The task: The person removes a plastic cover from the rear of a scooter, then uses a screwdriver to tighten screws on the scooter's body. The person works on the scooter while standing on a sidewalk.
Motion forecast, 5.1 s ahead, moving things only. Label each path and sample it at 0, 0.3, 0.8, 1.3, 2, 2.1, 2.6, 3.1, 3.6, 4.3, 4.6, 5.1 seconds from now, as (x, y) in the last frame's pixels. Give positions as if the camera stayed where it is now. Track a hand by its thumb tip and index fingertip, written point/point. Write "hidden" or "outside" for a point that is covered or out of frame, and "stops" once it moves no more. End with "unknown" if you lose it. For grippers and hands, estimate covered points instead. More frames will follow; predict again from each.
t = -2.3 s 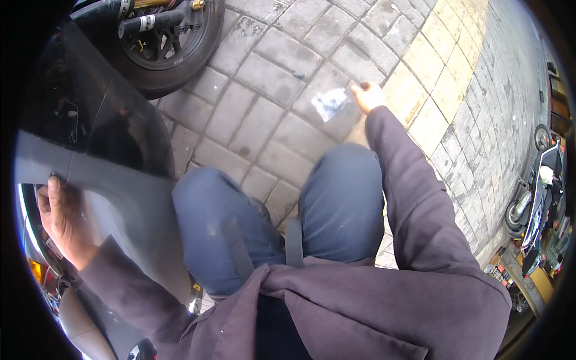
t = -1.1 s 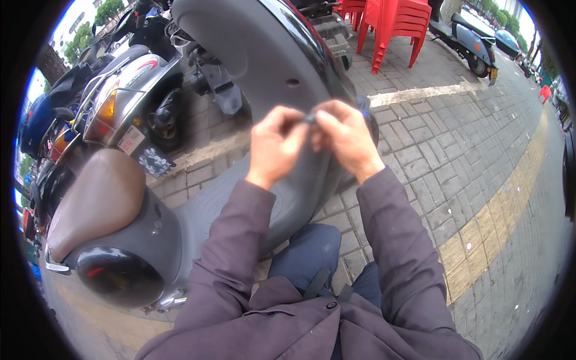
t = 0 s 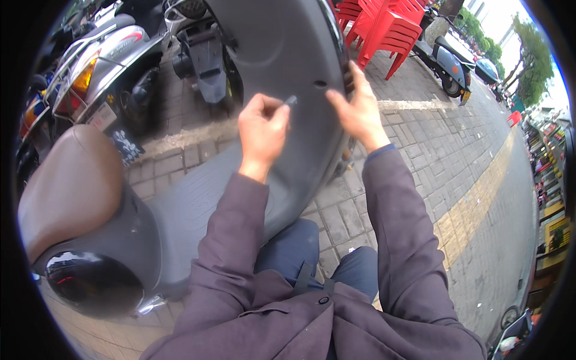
small dark gray plastic plug: (291, 102) (298, 131) (307, 145) (303, 147) (290, 148) (288, 148) (291, 149) (291, 152) (296, 152) (330, 94) stops
left hand: (285, 107)/(282, 110) (291, 137)/(288, 138) (302, 151)/(300, 152) (299, 154)/(296, 155) (286, 155)/(284, 155) (284, 154)/(283, 154) (286, 154)/(285, 155) (287, 156)/(286, 156) (289, 156)/(287, 157) (326, 95)/(324, 96) stops
right hand: (329, 94)/(352, 64) (336, 95)/(356, 65) (339, 97)/(360, 66) (343, 95)/(362, 69) (346, 98)/(370, 75) (353, 103)/(374, 78) (313, 105)/(321, 88) (302, 116)/(339, 93) (338, 120)/(343, 108) (337, 114)/(365, 70) (333, 102)/(363, 70) (333, 97)/(360, 73)

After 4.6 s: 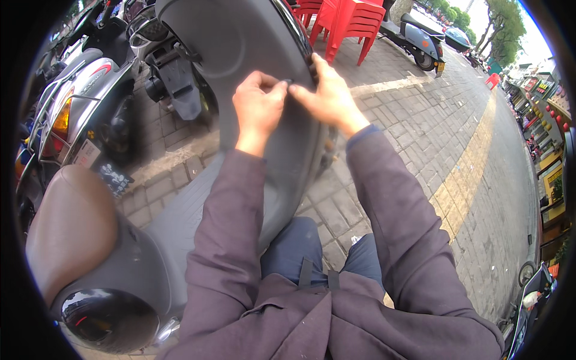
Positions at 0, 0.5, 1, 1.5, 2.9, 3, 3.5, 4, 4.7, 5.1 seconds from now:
small clear plastic parts bag: (356, 239) (356, 239) (356, 239) (356, 239) (356, 239) (356, 239) (356, 239) (361, 243) (357, 242) (367, 235)
left hand: (281, 82)/(276, 86) (279, 86)/(278, 87) (280, 86)/(275, 90) (280, 88)/(272, 93) (279, 90)/(275, 86) (277, 98)/(275, 94) (269, 204)/(265, 196) (254, 204)/(248, 195) (261, 208)/(257, 201) (268, 188)/(262, 182)
right hand: (292, 91)/(318, 55) (292, 86)/(316, 58) (295, 85)/(319, 59) (293, 85)/(319, 64) (329, 148)/(328, 134) (346, 159)/(343, 148) (389, 240)/(389, 238) (360, 252)/(361, 245) (365, 243)/(365, 241) (370, 237)/(372, 238)

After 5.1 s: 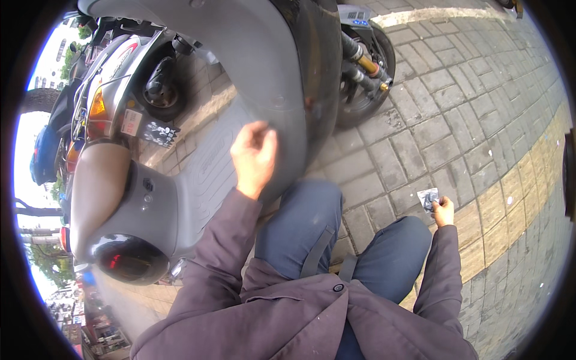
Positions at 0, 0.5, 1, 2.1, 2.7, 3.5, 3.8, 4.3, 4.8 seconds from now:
small clear plastic parts bag: (428, 200) (432, 208) (434, 216) (431, 217) hidden hidden hidden hidden hidden
small dark gray plastic plug: hidden hidden hidden hidden (209, 106) (254, 129) (268, 121) (254, 130) (262, 135)
small dark gray plastic cap: hidden hidden hidden hidden (447, 212) outside outside outside outside
left hand: (272, 133)/(266, 125) (283, 103)/(276, 104) (281, 101)/(275, 105) (283, 100)/(279, 100) (197, 116)/(205, 102) (246, 131)/(249, 125) (262, 126)/(269, 121) (249, 135)/(256, 128) (257, 140)/(262, 135)
right hand: (433, 202)/(435, 204) (433, 214)/(435, 216) (431, 219)/(431, 221) (428, 219)/(428, 222) (441, 212)/(443, 212) (220, 3)/outside outside outside outside

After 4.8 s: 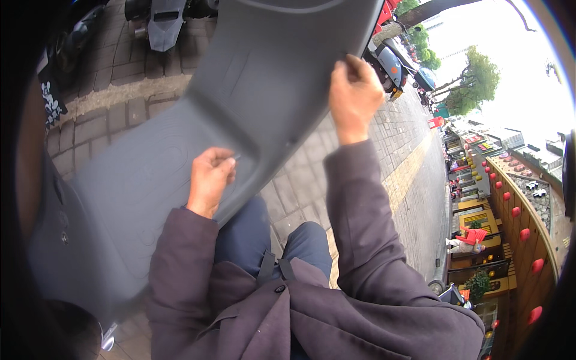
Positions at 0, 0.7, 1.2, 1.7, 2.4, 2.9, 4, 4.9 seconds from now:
small dark gray plastic plug: (236, 157) (237, 160) (236, 159) (235, 158) (286, 104) hidden hidden hidden
left hand: (230, 160)/(233, 156) (230, 161)/(232, 159) (230, 161)/(232, 159) (230, 159)/(231, 157) (281, 107)/(281, 98) (322, 62)/(322, 56) (323, 73)/(314, 54) (330, 79)/(317, 55)
right hand: (342, 64)/(348, 60) (341, 59)/(344, 60) (338, 71)/(347, 61) (326, 74)/(339, 60) (314, 113)/(310, 105) (336, 81)/(341, 61) (331, 86)/(339, 59) (332, 86)/(340, 60)

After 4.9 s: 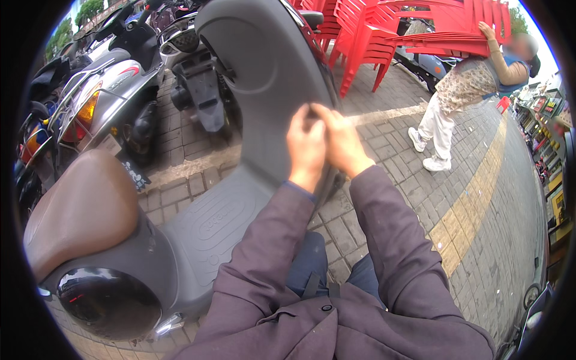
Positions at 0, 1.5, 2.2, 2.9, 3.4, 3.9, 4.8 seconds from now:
left hand: (318, 122)/(305, 106) (321, 129)/(305, 109) (322, 129)/(307, 109) (322, 128)/(306, 106) (306, 125)/(295, 107) (301, 121)/(296, 108) (296, 119)/(300, 114)
right hand: (319, 127)/(316, 104) (318, 130)/(314, 103) (319, 131)/(310, 103) (321, 126)/(314, 104) (310, 140)/(315, 105) (309, 136)/(312, 104) (317, 104)/(335, 86)

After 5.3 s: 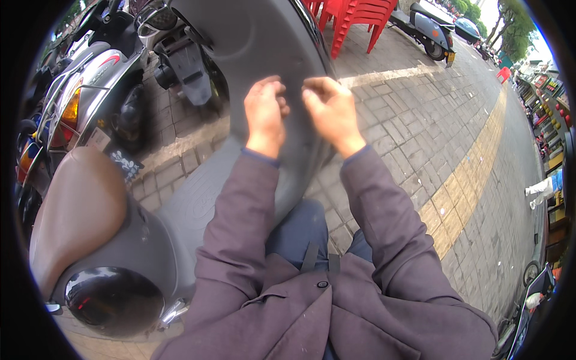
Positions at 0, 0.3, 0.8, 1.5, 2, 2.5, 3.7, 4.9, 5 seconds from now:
small clear plastic parts bag: hidden hidden hidden (372, 240) (385, 224) (417, 182) hidden hidden hidden
small dark gray plastic plug: hidden (287, 138) (287, 169) hidden hidden hidden hidden hidden hidden
left hand: (274, 83)/(279, 78) (274, 116)/(286, 113) (287, 163)/(288, 145) (330, 213)/(332, 207) (349, 217)/(348, 213) (407, 184)/(405, 178) unknown
right hand: (305, 93)/(305, 83) (308, 143)/(305, 136) (342, 181)/(341, 174) (377, 251)/(385, 242) (386, 229)/(387, 227) (442, 185)/(435, 181) unknown

